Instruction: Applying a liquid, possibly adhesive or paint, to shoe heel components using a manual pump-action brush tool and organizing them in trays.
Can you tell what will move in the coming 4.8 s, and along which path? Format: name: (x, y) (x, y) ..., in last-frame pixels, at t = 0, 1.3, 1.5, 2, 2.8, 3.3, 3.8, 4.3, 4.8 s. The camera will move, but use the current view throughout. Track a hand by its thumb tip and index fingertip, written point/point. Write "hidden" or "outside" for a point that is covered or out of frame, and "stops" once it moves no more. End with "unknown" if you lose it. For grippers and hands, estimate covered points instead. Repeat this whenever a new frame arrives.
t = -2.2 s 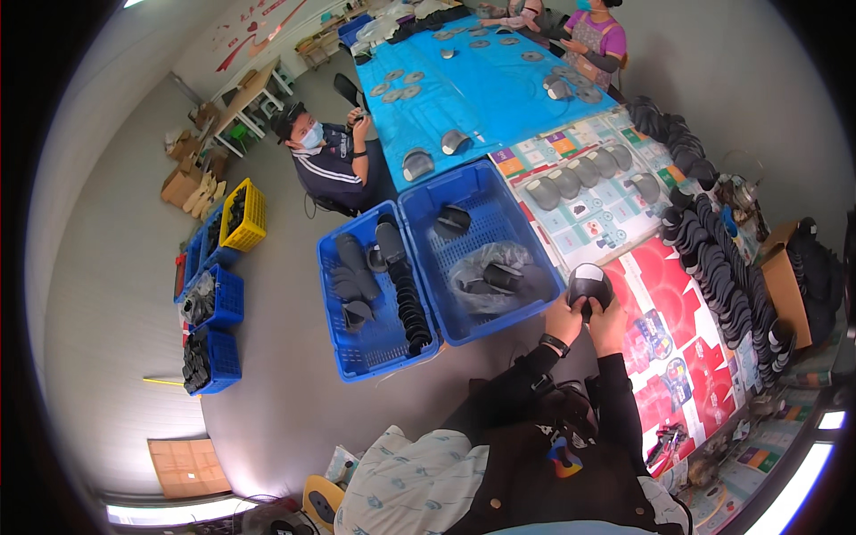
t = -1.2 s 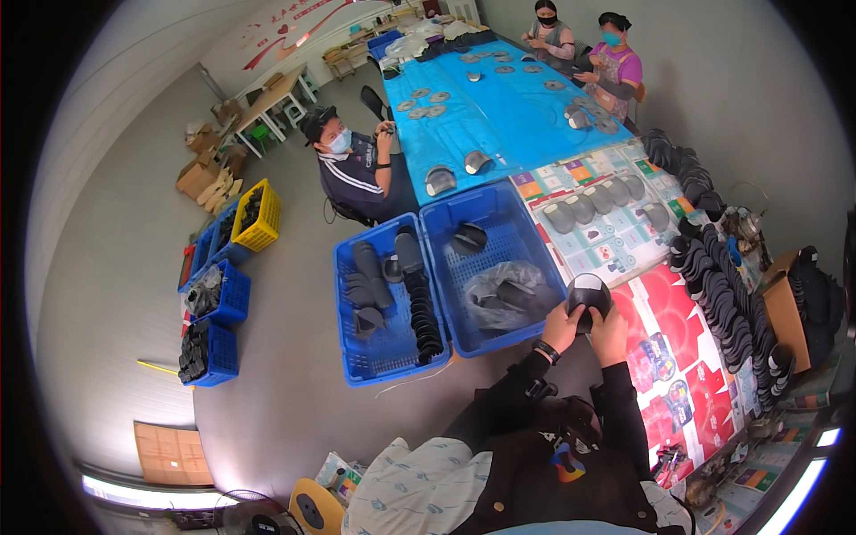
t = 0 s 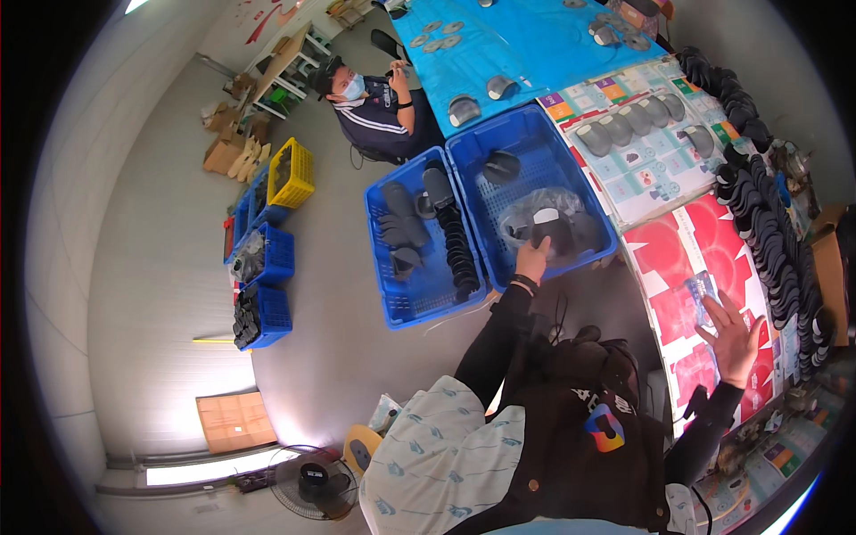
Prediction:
black spray gun with hoses: (698, 403) (708, 415) (710, 366) (712, 332) (711, 338) (708, 344) (699, 346) (703, 349) (704, 330)
black heel piece with white tab: (550, 233) (699, 307) (706, 313) (695, 310) (701, 311) (701, 313) (705, 314) (709, 316) (696, 308)
left hand: (548, 237)/(550, 240) (678, 298)/(670, 294) (687, 306)/(681, 297) (676, 296)/(672, 292) (681, 297)/(676, 291) (680, 294)/(676, 292) (682, 293)/(678, 293) (690, 305)/(682, 296) (672, 290)/(669, 280)
right hand: (765, 315)/(721, 292) (703, 422)/(716, 411) (709, 377)/(714, 366) (720, 333)/(715, 336) (718, 341)/(712, 342) (719, 345)/(712, 348) (706, 350)/(701, 347) (708, 361)/(706, 357) (705, 338)/(704, 335)

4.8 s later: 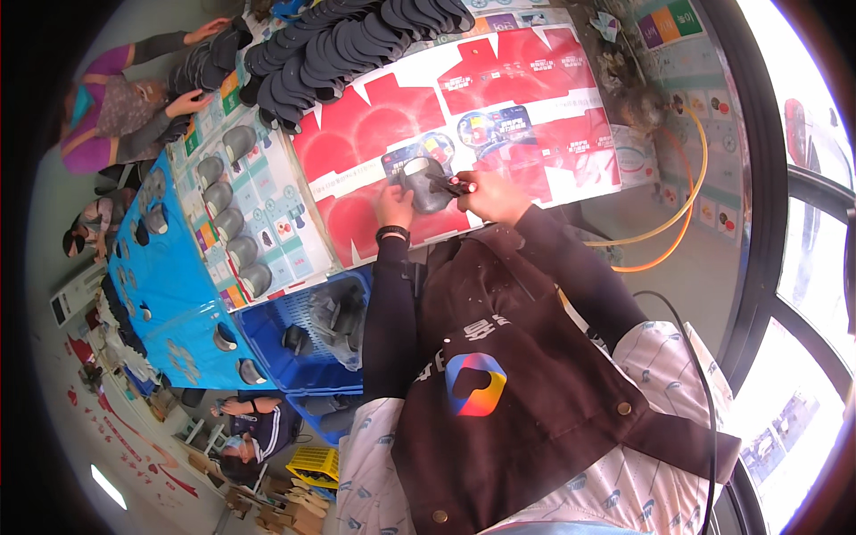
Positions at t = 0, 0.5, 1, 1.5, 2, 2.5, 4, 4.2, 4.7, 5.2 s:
black spray gun with hoses: (453, 186) (449, 170) (445, 188) (478, 168) (514, 167) (512, 162) (499, 157) (462, 153) (447, 196) (483, 215)
black heel piece with white tab: (427, 185) (427, 184) (427, 184) (427, 184) (427, 184) (425, 184) (243, 167) stops
left hand: (409, 191)/(399, 189) (367, 209)/(368, 207) (366, 212)/(366, 211) (408, 193)/(404, 197) (379, 204)/(381, 204) (412, 187)/(408, 192) (282, 232)/(289, 223) (346, 350)/(365, 338) (396, 414)/(413, 422) (394, 414)/(396, 408)
right hand: (462, 198)/(460, 186) (454, 183)/(452, 170) (456, 198)/(451, 190) (492, 181)/(490, 173) (525, 184)/(511, 169) (523, 181)/(510, 159) (507, 170)/(493, 155) (471, 164)/(462, 159) (461, 205)/(455, 203) (497, 226)/(492, 220)

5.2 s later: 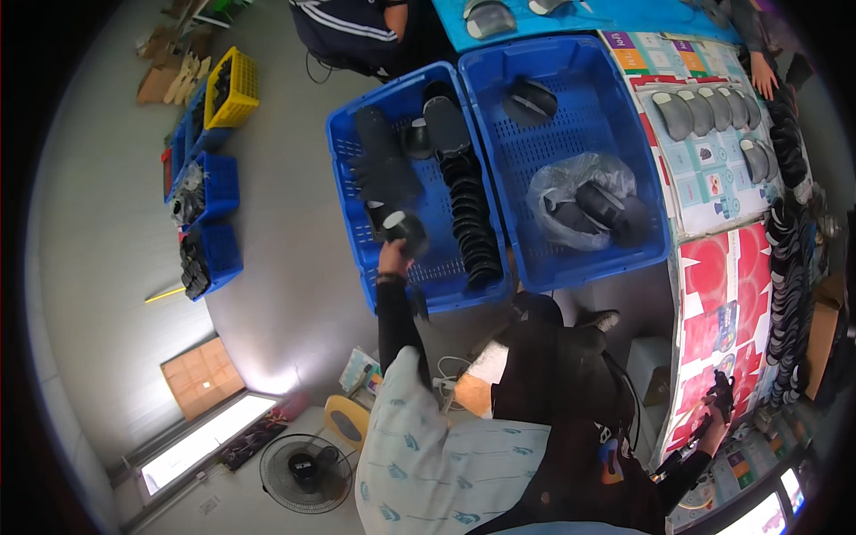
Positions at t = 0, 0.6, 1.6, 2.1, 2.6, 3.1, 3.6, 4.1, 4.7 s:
black spray gun with hoses: (720, 396) (717, 412) (732, 374) (726, 384) (728, 386) (717, 386) (723, 385) (725, 371) (729, 369)
black heel piece with white tab: (404, 233) (713, 332) (727, 347) (734, 358) (726, 353) (733, 362) stops
left hand: (402, 234)/(405, 233) (682, 302)/(672, 290) (698, 315)/(695, 306) (705, 327)/(701, 314) (701, 315)/(696, 303) (709, 319)/(703, 310) (704, 327)/(702, 313) (702, 306)/(698, 296) (705, 273)/(699, 267)
right hand: (713, 406)/(713, 400) (709, 419)/(717, 409) (734, 379)/(728, 378) (728, 391)/(723, 389) (733, 387)/(724, 382) (716, 394)/(713, 386) (720, 393)/(717, 389) (723, 378)/(722, 369) (725, 375)/(723, 367)

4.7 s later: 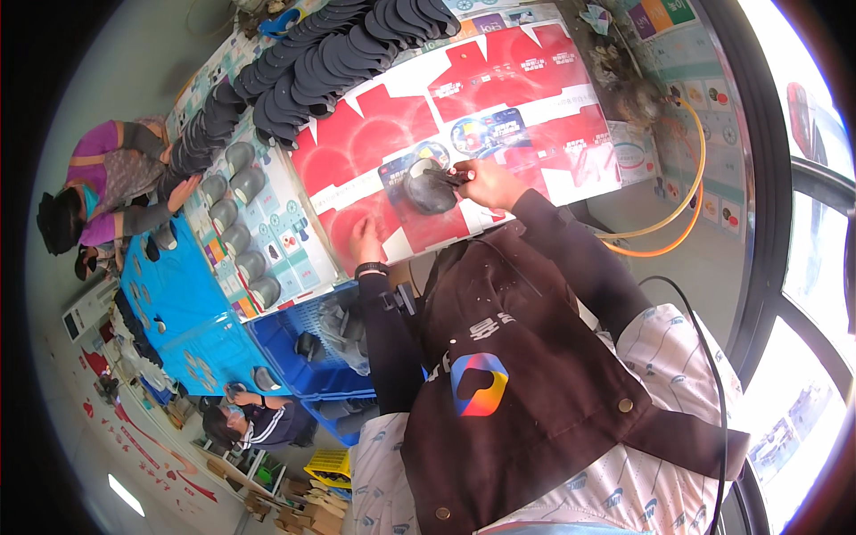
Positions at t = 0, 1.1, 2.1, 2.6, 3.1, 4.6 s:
black spray gun with hoses: (455, 177) (517, 163) (458, 166) (462, 200) (455, 221) (497, 226)
black heel piece with white tab: (429, 186) (393, 199) (262, 210) stops
black heel piece with white tab: hidden hidden (390, 448) (399, 431) (408, 419) (360, 387)
black heel piece with white tab: hidden hidden hidden (357, 388) (357, 388) (352, 337)
left hand: (369, 217)/(370, 215) (376, 201)/(379, 200) (363, 357)/(362, 353) (414, 416)/(422, 428) (417, 406)/(422, 410) (364, 352)/(352, 347)
right hand: (460, 192)/(456, 184) (523, 179)/(512, 157) (485, 172)/(472, 173) (473, 209)/(465, 202) (482, 233)/(470, 225) (518, 244)/(503, 226)

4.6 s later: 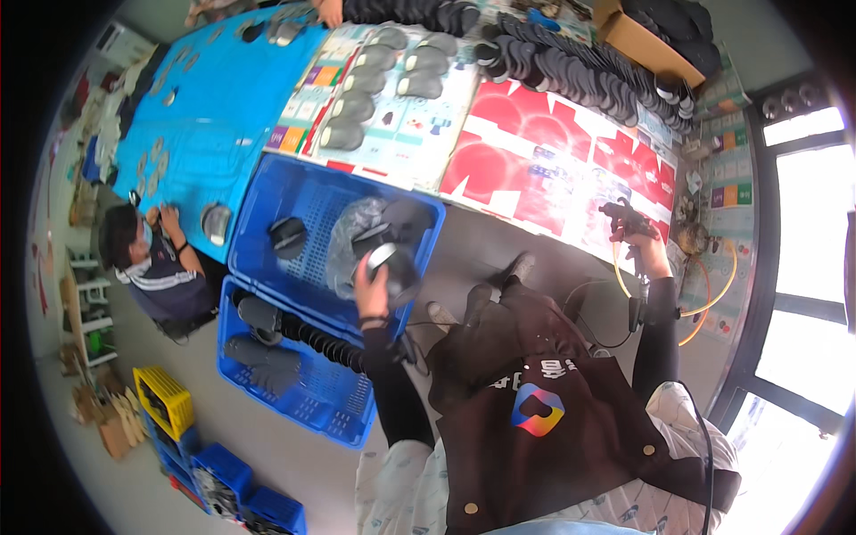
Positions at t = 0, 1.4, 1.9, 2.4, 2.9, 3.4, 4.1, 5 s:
black spray gun with hoses: (626, 222) (609, 194) (611, 200) (612, 200) (607, 193) (606, 208) (599, 207) (594, 189)
black heel piece with white tab: (393, 273) (595, 168) (615, 165) (618, 166) (605, 169) (617, 166) (621, 162) (518, 81)
black heel piece with white tab: (374, 246) (460, 162) stops
left hand: (386, 263)/(376, 250) (538, 192)/(531, 186) (551, 188)/(545, 188) (552, 189)/(546, 186) (535, 185)/(530, 184) (543, 185)/(538, 184) (546, 188)/(538, 184) (500, 173)/(495, 172)
right hand: (633, 240)/(627, 226) (614, 204)/(609, 201) (616, 199)/(612, 204) (616, 203)/(610, 204) (612, 191)/(606, 198) (612, 213)/(606, 214) (608, 218)/(602, 213) (602, 193)/(592, 193)

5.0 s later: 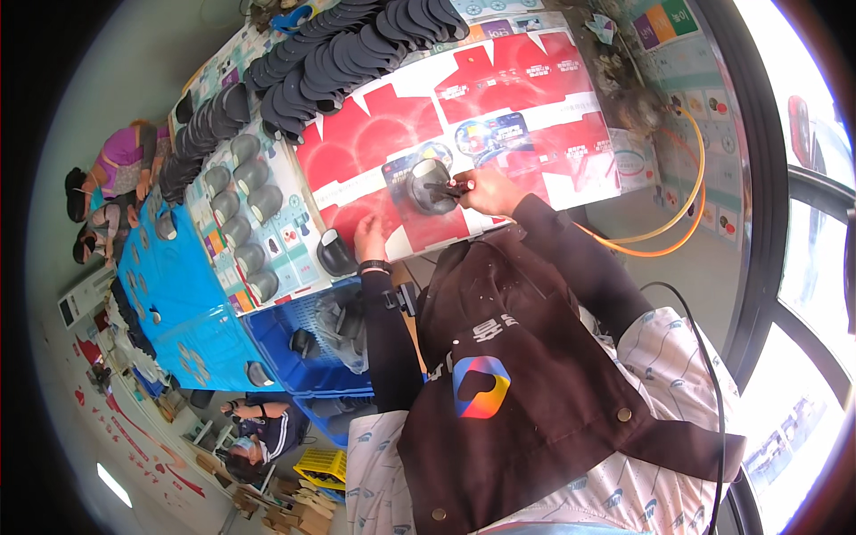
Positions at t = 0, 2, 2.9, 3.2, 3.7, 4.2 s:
black spray gun with hoses: (451, 190) (487, 160) (498, 174) (492, 186) (478, 172) (489, 187)
black heel piece with white tab: (336, 253) hidden (428, 194) (453, 180) stops
left hand: (376, 214)/(376, 211) (389, 125)/(381, 128) (422, 206)/(406, 197) (446, 193)/(431, 185) (431, 191)/(426, 183) (438, 188)/(432, 183)
right hand: (460, 193)/(456, 190) (490, 190)/(483, 166) (507, 191)/(501, 172) (500, 201)/(492, 188) (481, 180)/(482, 178) (494, 186)/(496, 186)

